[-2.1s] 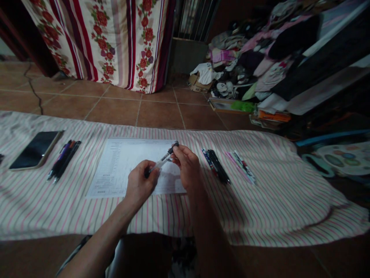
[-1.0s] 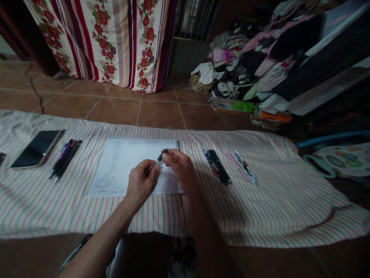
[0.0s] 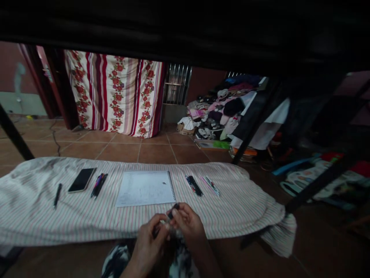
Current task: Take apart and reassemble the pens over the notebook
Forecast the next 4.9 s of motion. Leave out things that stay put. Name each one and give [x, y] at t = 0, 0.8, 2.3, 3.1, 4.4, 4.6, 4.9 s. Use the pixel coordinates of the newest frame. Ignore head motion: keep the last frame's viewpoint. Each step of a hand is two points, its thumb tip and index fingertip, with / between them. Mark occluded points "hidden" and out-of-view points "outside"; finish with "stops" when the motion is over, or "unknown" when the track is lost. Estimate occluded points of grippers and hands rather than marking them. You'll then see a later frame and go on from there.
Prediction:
clear pen with black grip: [166, 221] outside outside outside outside outside outside
left hand: [170, 221]/[171, 223] outside outside outside outside outside outside
right hand: [171, 207]/[170, 212] outside outside outside outside outside outside

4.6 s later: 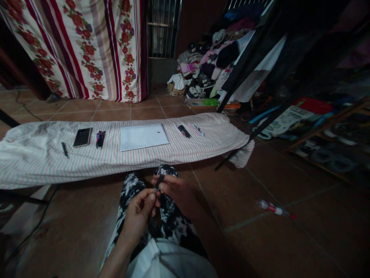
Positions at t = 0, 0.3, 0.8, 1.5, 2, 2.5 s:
right hand: [159, 184]/[153, 180] [155, 188]/[157, 185] [156, 184]/[154, 184] [161, 181]/[160, 182] [162, 180]/[158, 178] [163, 179]/[156, 172]

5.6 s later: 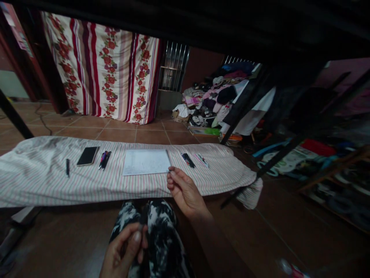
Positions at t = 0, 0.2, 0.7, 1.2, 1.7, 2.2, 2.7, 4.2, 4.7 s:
small pen tip cone: [169, 170] [170, 178] [163, 189] [160, 192] [160, 194] [161, 193] [161, 192] hidden hidden
left hand: [144, 232]/[146, 240] [143, 230]/[145, 236] [148, 232]/[150, 230] [146, 232]/[148, 229] [148, 231]/[150, 229] [150, 228]/[151, 226] [151, 225]/[152, 224] [148, 226]/[150, 224] [150, 228]/[152, 225]
right hand: [170, 173]/[170, 169] [171, 177]/[168, 175] [165, 187]/[161, 187] [162, 191]/[158, 189] [162, 191]/[158, 191] [165, 191]/[160, 190] [164, 190]/[160, 189] [159, 198]/[155, 196] [160, 200]/[156, 198]

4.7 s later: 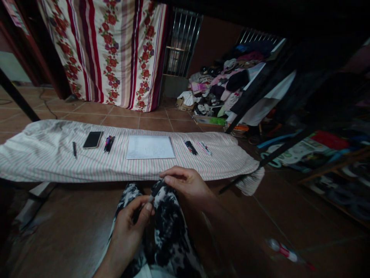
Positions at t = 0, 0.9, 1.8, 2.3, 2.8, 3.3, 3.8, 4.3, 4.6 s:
clear pen with black grip: [151, 197] [150, 202] [150, 209] [151, 209] [150, 208] [149, 208] [149, 211] stops
left hand: [153, 203]/[155, 201] [150, 210]/[153, 204] [146, 219]/[152, 209] [149, 214]/[152, 208] [149, 214]/[151, 209] [146, 216]/[149, 210] [145, 220]/[150, 211] [148, 218]/[149, 211] [149, 220]/[150, 214]
right hand: [163, 179]/[159, 178] [162, 188]/[159, 189] [165, 194]/[171, 203] [166, 195]/[159, 198] [165, 193]/[157, 189] [164, 196]/[161, 194] [164, 196]/[174, 205] [160, 201]/[155, 193] [160, 199]/[154, 192]

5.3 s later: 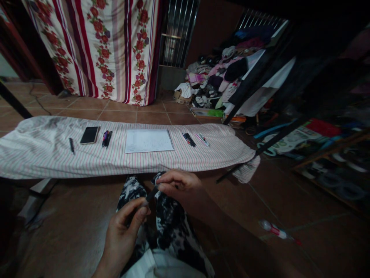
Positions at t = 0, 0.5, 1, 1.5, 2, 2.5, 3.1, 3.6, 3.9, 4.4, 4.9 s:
left hand: [145, 208]/[146, 201] [146, 209]/[146, 201] [151, 207]/[152, 205] [150, 209]/[149, 204] [152, 208]/[152, 206] [150, 212]/[150, 206] [151, 212]/[151, 209] stops
right hand: [158, 186]/[156, 185] [157, 186]/[162, 190] [160, 185]/[153, 181] [158, 188]/[163, 191] [160, 189]/[154, 183] [159, 189]/[162, 191] [162, 188]/[156, 187] [160, 188]/[160, 192] [159, 189]/[158, 186] [160, 190]/[157, 189] [160, 191]/[155, 185]

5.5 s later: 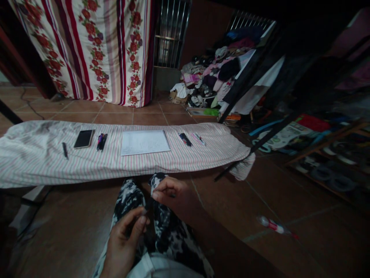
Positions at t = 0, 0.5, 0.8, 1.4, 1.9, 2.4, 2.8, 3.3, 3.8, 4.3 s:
clear pen with black grip: [146, 209] [147, 208] [148, 208] [148, 209] [148, 208] [150, 207] [150, 205] [155, 201] [156, 200] [159, 205]
left hand: [145, 217]/[145, 212] [149, 215]/[148, 211] [149, 216]/[148, 211] [150, 215]/[149, 213] [150, 214]/[149, 211] [152, 212]/[152, 209] [152, 211]/[152, 208] [150, 208]/[151, 193] [150, 228]/[154, 201] [157, 241]/[157, 210]
right hand: [152, 194]/[153, 196] [156, 190]/[150, 189] [156, 192]/[155, 194] [157, 191]/[152, 190] [155, 191]/[152, 190] [156, 189]/[152, 185] [157, 187]/[153, 186] [162, 176]/[159, 175] [164, 172]/[162, 172] [163, 173]/[159, 174]

